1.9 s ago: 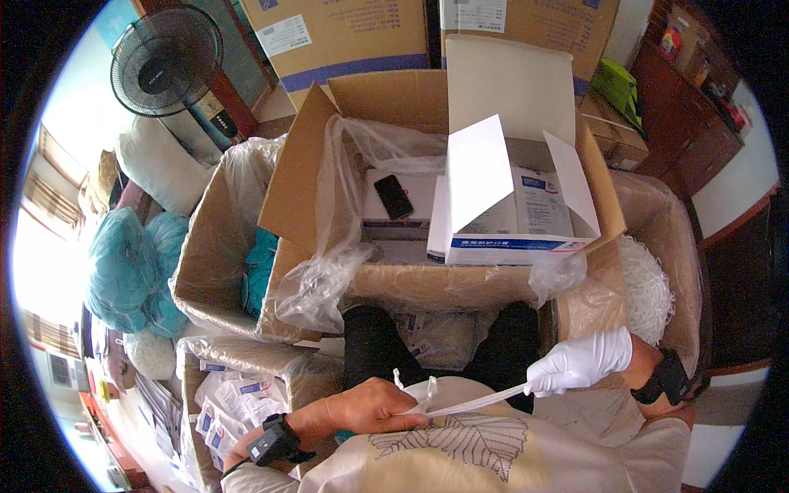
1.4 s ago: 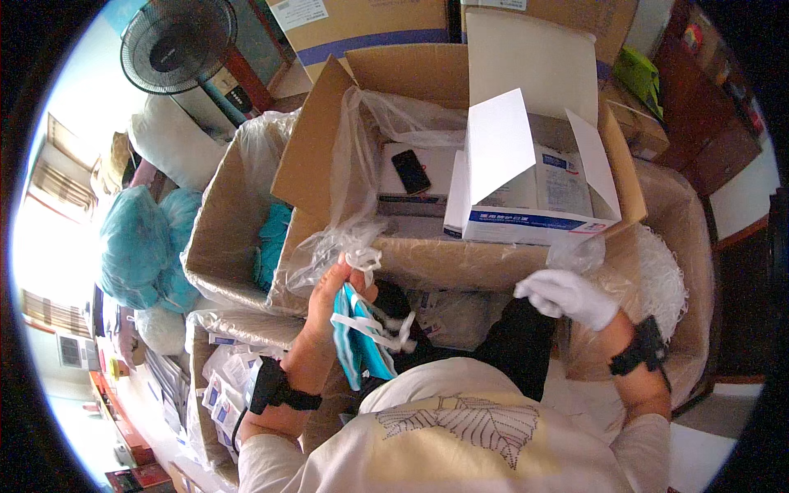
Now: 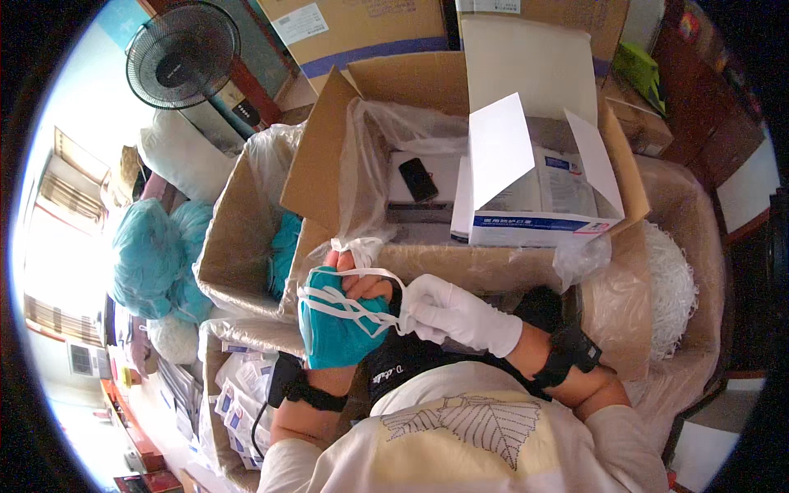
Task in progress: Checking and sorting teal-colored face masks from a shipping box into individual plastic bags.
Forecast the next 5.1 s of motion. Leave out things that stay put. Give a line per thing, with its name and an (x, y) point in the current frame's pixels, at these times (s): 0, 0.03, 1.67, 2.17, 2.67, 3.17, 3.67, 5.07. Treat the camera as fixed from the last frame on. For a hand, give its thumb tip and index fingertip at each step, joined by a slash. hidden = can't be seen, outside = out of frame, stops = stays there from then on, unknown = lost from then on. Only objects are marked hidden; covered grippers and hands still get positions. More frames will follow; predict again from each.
teal folded face masks (first bunch): (338, 325) (339, 325) (415, 378) (370, 413) (392, 378) (414, 338) (431, 320) (386, 269)
white elastic straps (first bunch): (355, 299) (355, 300) (437, 328) (440, 376) (446, 377) (386, 267) (416, 264) (508, 272)
left hand: (331, 255)/(338, 274) (331, 255)/(339, 274) (446, 340)/(441, 339) (445, 396)/(433, 397) (448, 410)/(440, 407) (383, 281)/(402, 266) (408, 272)/(405, 253) (345, 210)/(361, 233)
right hand: (414, 307)/(401, 305) (411, 309)/(399, 304) (449, 326)/(461, 324) (477, 389)/(487, 392) (562, 364)/(565, 379) (473, 315)/(473, 307) (445, 276)/(425, 282) (486, 311)/(483, 303)

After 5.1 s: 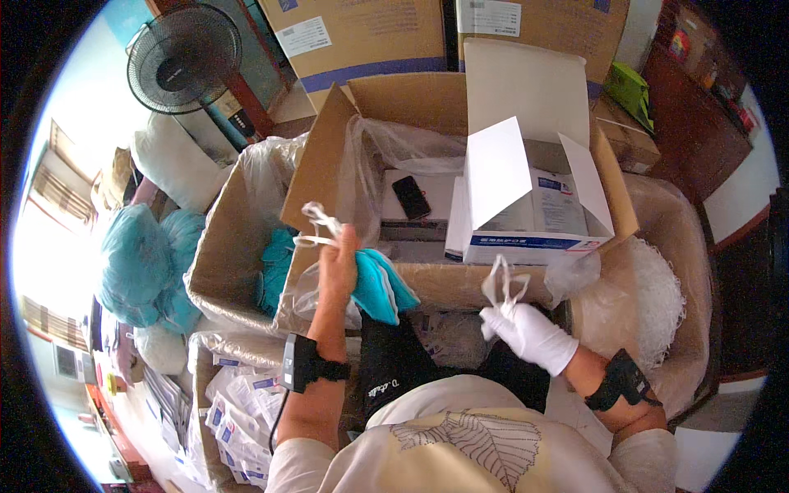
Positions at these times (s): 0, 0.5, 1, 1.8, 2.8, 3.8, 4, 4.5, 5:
teal folded face masks (first bunch): (382, 286) (379, 353) (410, 312) (414, 331) (398, 332) hidden hidden hidden hidden
white elastic straps (first bunch): (502, 288) (416, 282) (453, 266) (426, 301) (422, 318) (440, 315) (469, 291) (586, 327) hidden
left hand: (343, 228)/(357, 250) (379, 278)/(438, 293) (382, 272)/(387, 260) (407, 290)/(398, 282) (404, 288)/(399, 294) (442, 308)/(446, 281) (443, 307)/(457, 292) (586, 300)/(588, 281) (503, 234)/(514, 222)
right hand: (482, 326)/(477, 319) (414, 327)/(404, 300) (438, 307)/(436, 287) (431, 314)/(439, 315) (416, 317)/(401, 323) (453, 304)/(431, 299) (518, 303)/(500, 293) (612, 310)/(601, 303) (696, 279)/(693, 275)

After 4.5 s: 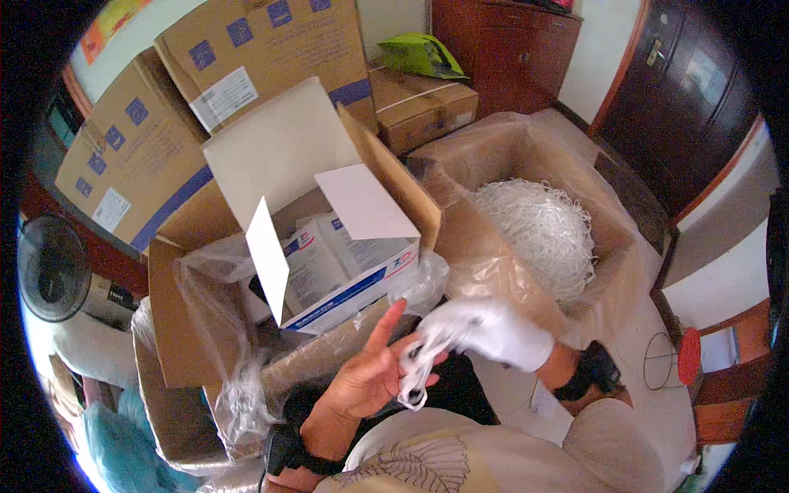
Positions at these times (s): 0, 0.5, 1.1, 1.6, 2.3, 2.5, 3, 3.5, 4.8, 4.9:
white printed mask pouch: (314, 261) (314, 261) (318, 268) (319, 266) (309, 231) (317, 236) (302, 393) (318, 442) (268, 435) (261, 438)
left hand: (386, 351)/(407, 308) (304, 316)/(306, 300) (295, 324)/(251, 304) (301, 326)/(258, 305) (298, 320)/(262, 296) (280, 321)/(258, 293) (289, 376)/(294, 375) (330, 422)/(330, 420) (259, 396)/(266, 394) (250, 399)/(257, 396)
right hand: (447, 325)/(434, 322) (560, 206)/(556, 201) (321, 261)/(341, 246) (315, 259)/(329, 237) (323, 205)/(321, 198) (345, 208)/(341, 198) (347, 353)/(345, 320) (341, 422)/(357, 407) (294, 423)/(308, 402) (300, 426)/(304, 414)

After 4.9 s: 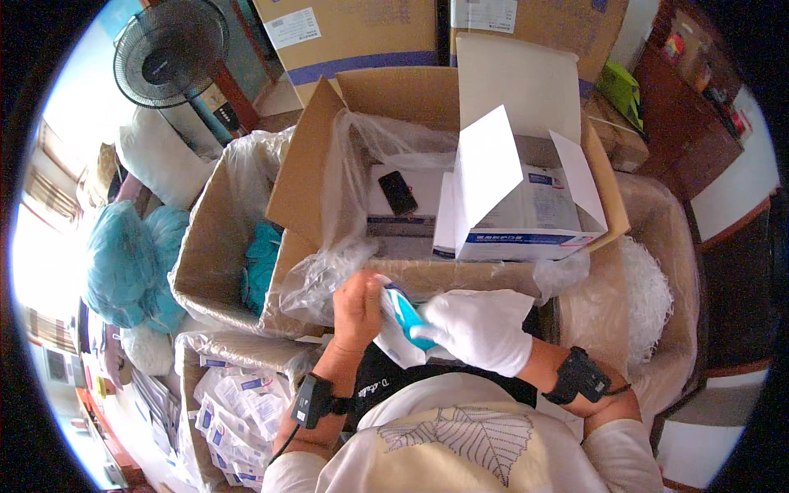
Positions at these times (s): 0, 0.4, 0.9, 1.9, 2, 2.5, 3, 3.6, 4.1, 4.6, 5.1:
white printed mask pouch: (394, 325) (377, 310) (361, 323) (218, 366) (226, 384) (243, 393) (243, 393) (243, 393) (243, 393) hidden hidden
teal folded face masks (second bunch): (414, 323) (423, 312) (410, 319) (480, 274) (469, 281) (445, 305) (460, 329) (442, 299) (442, 323) (372, 267) (427, 285)
white elastic straps (second bunch): hidden hidden (397, 307) (453, 307) (444, 277) (409, 294) (433, 346) (453, 357) (464, 343) (430, 304) (436, 330)
left hand: (373, 278)/(378, 279) (346, 284)/(358, 283) (349, 283)/(355, 285) (204, 367)/(207, 375) (224, 392)/(216, 396) (224, 369)/(215, 366) (444, 305)/(444, 295) (421, 287)/(421, 276) (474, 312)/(474, 278) (352, 214)/(351, 223) (406, 230)/(396, 234)
right hand: (426, 334)/(437, 323) (435, 295)/(430, 287) (421, 295)/(419, 290) (517, 243)/(499, 252) (506, 248)/(488, 255) (476, 276)/(475, 282) (476, 319)/(478, 285) (471, 307)/(480, 263) (461, 316)/(461, 304) (477, 324)/(460, 328) (428, 338)/(416, 280)

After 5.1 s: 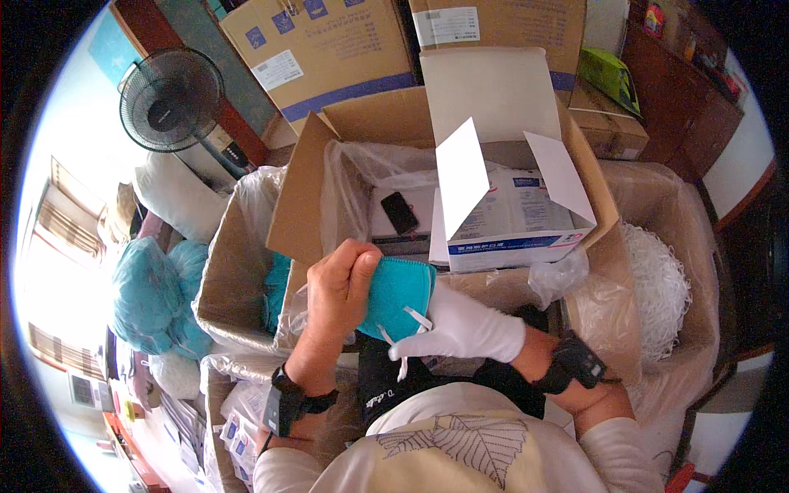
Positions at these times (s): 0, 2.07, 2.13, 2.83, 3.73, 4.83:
teal folded face masks (second bunch): (397, 297) (390, 402) (391, 400) (381, 407) (388, 376) (381, 378)
white elastic straps (second bunch): (407, 338) (420, 362) (419, 359) (417, 374) (389, 324) (425, 393)
left hand: (371, 249)/(368, 254) (423, 367)/(424, 373) (421, 364)/(422, 369) (421, 384)/(413, 385) (372, 314)/(381, 334) (411, 398)/(398, 388)
right hand: (399, 345)/(389, 294) (435, 353)/(435, 374) (431, 352)/(431, 373) (432, 387)/(437, 388) (505, 334)/(496, 339) (451, 400)/(458, 412)

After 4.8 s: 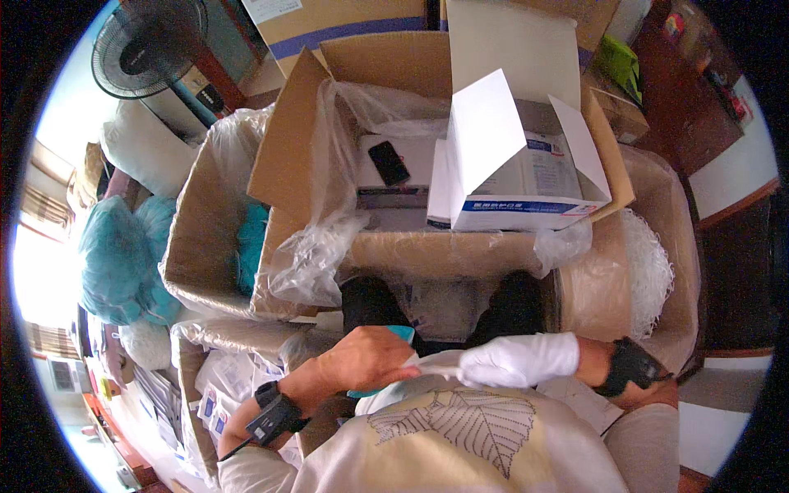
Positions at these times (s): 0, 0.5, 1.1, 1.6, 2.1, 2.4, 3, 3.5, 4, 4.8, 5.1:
teal folded face masks (second bunch): (382, 351) (341, 346) (400, 336) (408, 314) (423, 319) (427, 316) (431, 316) (392, 287) (357, 250) (434, 316) (607, 247)
white elastic straps (second bunch): (434, 367) (349, 306) (387, 277) (383, 256) (419, 273) (414, 278) (424, 269) (427, 260) (461, 239) (418, 264) (261, 298)
left hand: (419, 373)/(402, 362) (347, 310)/(352, 321) (366, 267)/(404, 264) (389, 277)/(389, 260) (417, 286)/(405, 282) (416, 284)/(410, 287) (406, 276)/(403, 282) (375, 241)/(364, 248) (313, 209)/(320, 217) (345, 233)/(365, 260) (287, 280)/(296, 297)
right hand: (467, 376)/(469, 387) (546, 353)/(547, 363) (423, 306)/(410, 284) (415, 292)/(409, 283) (432, 300)/(428, 286) (437, 298)/(435, 292) (443, 266)/(425, 290) (415, 266)/(413, 279) (462, 266)/(453, 254) (446, 316)/(439, 309) (619, 241)/(609, 249)

